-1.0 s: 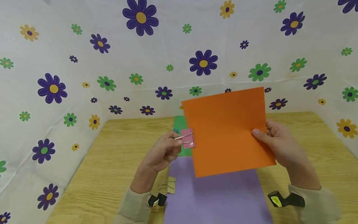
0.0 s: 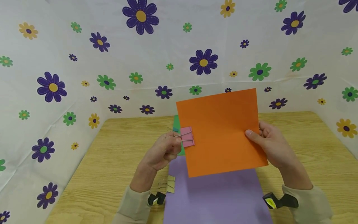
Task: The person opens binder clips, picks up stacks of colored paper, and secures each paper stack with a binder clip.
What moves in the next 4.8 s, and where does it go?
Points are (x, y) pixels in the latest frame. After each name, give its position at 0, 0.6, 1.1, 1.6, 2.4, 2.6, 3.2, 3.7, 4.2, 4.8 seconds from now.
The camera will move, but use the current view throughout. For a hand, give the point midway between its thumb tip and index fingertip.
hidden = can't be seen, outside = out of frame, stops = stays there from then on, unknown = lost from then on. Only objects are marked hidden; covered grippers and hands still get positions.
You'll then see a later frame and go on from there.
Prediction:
orange paper stack: (222, 133) (222, 132) (219, 132) (218, 133) (220, 133) (220, 133) (221, 134) (222, 134) (223, 135) (229, 135)
pink binder clip: (187, 137) (189, 137) (186, 139) (186, 140) (187, 138) (187, 138) (189, 137) (188, 138) (189, 138) (195, 138)
right hand: (234, 127) (236, 126) (233, 130) (233, 132) (235, 130) (236, 131) (238, 130) (237, 132) (239, 132) (244, 132)

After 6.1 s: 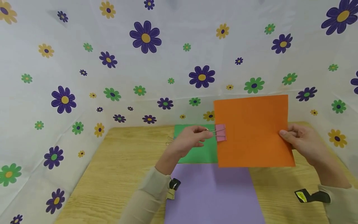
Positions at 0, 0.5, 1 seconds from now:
orange paper stack: (254, 132) (265, 137) (273, 141)
pink binder clip: (220, 133) (232, 136) (240, 140)
left hand: (203, 131) (214, 133) (223, 137)
right hand: (268, 131) (277, 136) (285, 140)

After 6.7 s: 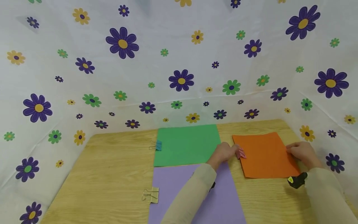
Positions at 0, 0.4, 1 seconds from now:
left hand: (228, 149) (228, 148) (218, 143)

